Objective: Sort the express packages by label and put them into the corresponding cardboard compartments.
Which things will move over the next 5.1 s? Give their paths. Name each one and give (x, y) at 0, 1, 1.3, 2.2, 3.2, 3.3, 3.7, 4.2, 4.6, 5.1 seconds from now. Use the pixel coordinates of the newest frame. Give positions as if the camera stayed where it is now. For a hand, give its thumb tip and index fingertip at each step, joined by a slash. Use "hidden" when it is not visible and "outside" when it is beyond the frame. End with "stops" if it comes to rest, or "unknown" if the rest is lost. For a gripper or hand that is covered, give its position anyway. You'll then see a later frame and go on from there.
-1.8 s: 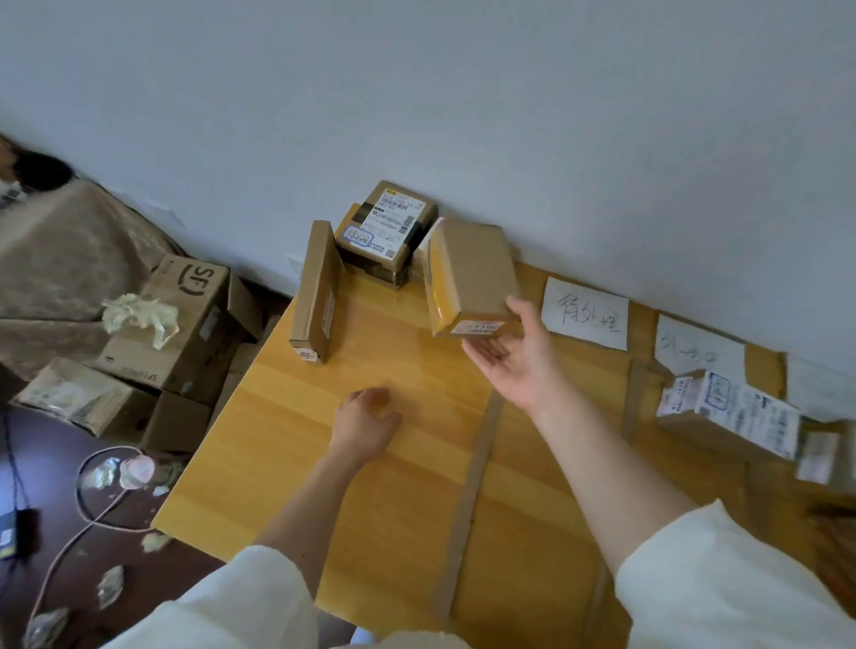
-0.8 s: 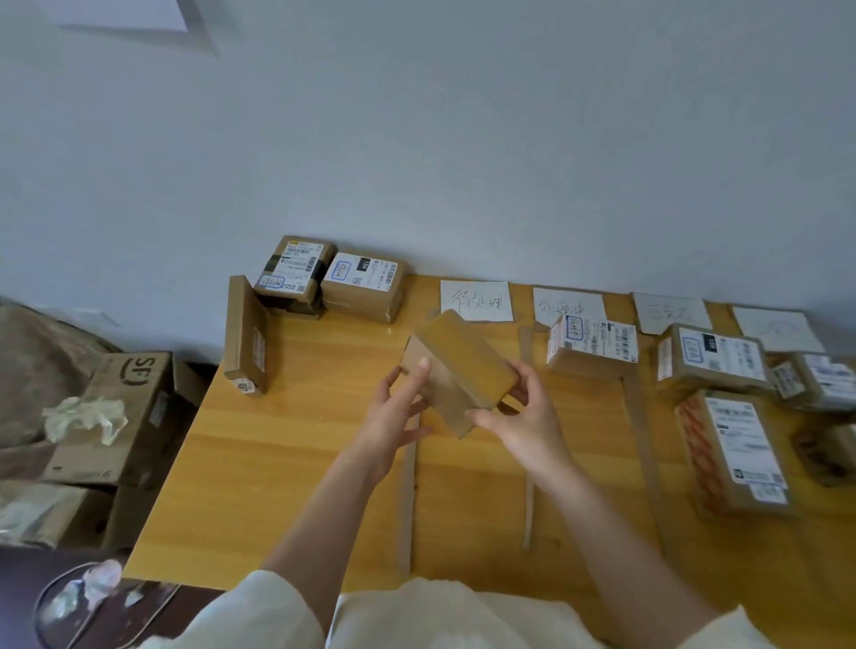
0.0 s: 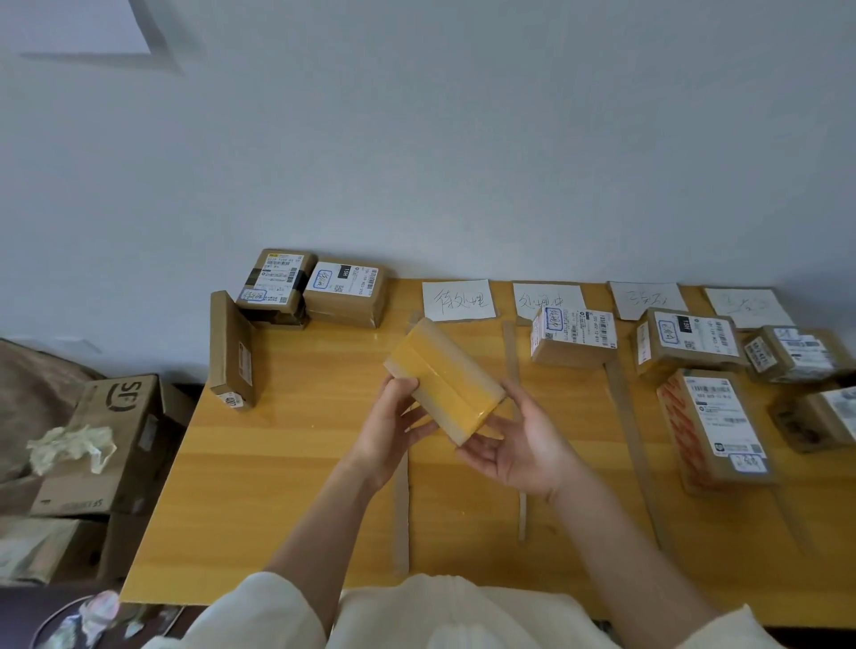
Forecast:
brown box with yellow tape and white label: (445, 380) (473, 393) (450, 359) (540, 402) (580, 397) (577, 390) stops
left hand: (419, 383)/(424, 371) (443, 407)/(445, 392) (442, 391)/(440, 387) (489, 443)/(462, 424) (492, 459)/(467, 445) (492, 457)/(467, 445) (438, 436)/(427, 427) (332, 390)/(322, 384) (330, 396)/(312, 374) (333, 393)/(313, 373)
right hand: (495, 380)/(463, 411) (496, 362)/(495, 342) (483, 370)/(480, 374) (566, 410)/(555, 417) (618, 389)/(607, 396) (591, 391)/(581, 399) (461, 405)/(460, 415) (368, 335)/(390, 314) (351, 313)/(375, 266) (356, 319)/(385, 268)

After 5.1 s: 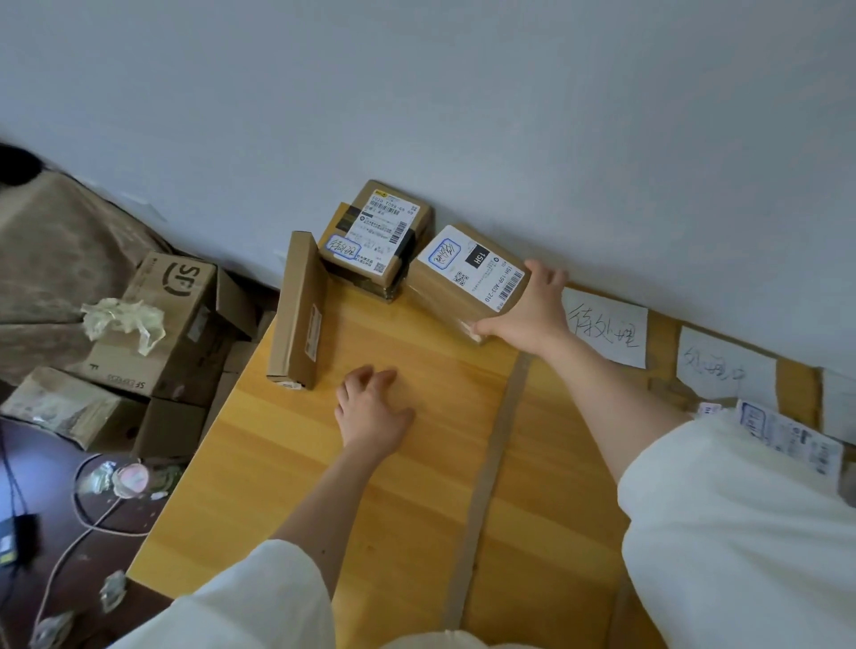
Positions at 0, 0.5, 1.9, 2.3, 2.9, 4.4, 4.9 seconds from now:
brown box with 15H label: (467, 278) (496, 326) (601, 457) (580, 486) (609, 414) (605, 392) (605, 392)
left hand: (411, 409)/(391, 370) (398, 368)/(401, 365) (588, 551)/(566, 493) (563, 554)/(549, 522) (448, 469)/(432, 444) (305, 464)/(273, 435) (305, 474)/(276, 437)
right hand: (471, 330)/(528, 263) (523, 403)/(565, 294) (655, 518)/(633, 489) (632, 524)/(604, 519) (615, 422)/(613, 442) (266, 374)/(319, 349) (260, 364)/(300, 347)

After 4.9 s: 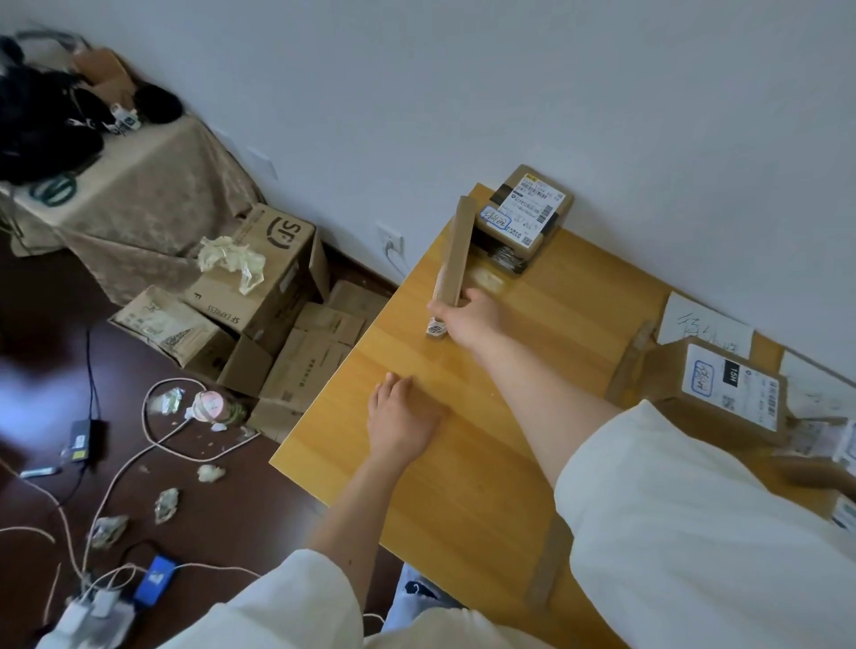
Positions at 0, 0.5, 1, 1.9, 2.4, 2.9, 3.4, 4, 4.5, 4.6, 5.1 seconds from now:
flat brown box with barcode sticker: (452, 265) (478, 306) (608, 364) (728, 524) (788, 523) outside outside outside outside outside outside
left hand: (436, 408)/(408, 374) (442, 414)/(415, 382) (512, 403)/(519, 411) (676, 464)/(656, 445) (733, 488)/(719, 486) (848, 571)/(818, 557) outside outside outside outside/(852, 586) (701, 500)/(687, 487)
right hand: (429, 301)/(451, 297) (513, 355)/(511, 343) (645, 435)/(631, 426) outside/(840, 550) outside outside outside outside outside outside (750, 495)/(735, 481)

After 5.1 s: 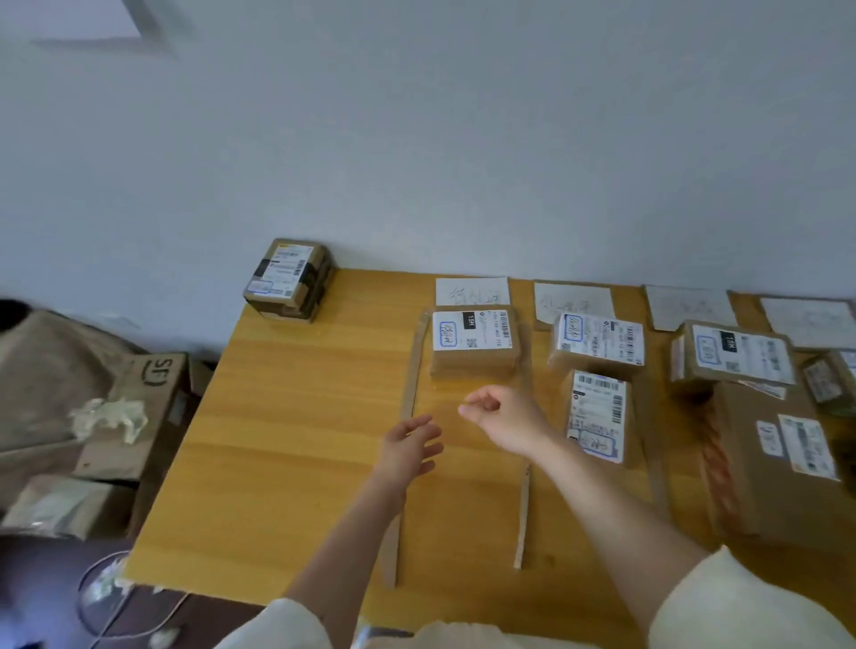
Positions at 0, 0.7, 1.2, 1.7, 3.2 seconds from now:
brown box with black tape: (288, 277) (288, 277) (291, 279) (294, 314) (465, 431)
left hand: (436, 425)/(435, 421) (255, 341)/(245, 336) (243, 300)/(231, 292) (257, 332)/(260, 332) (369, 444)/(388, 451)
right hand: (458, 404)/(463, 399) (296, 308)/(317, 304) (289, 289)/(309, 289) (297, 308)/(304, 315) (470, 454)/(483, 453)

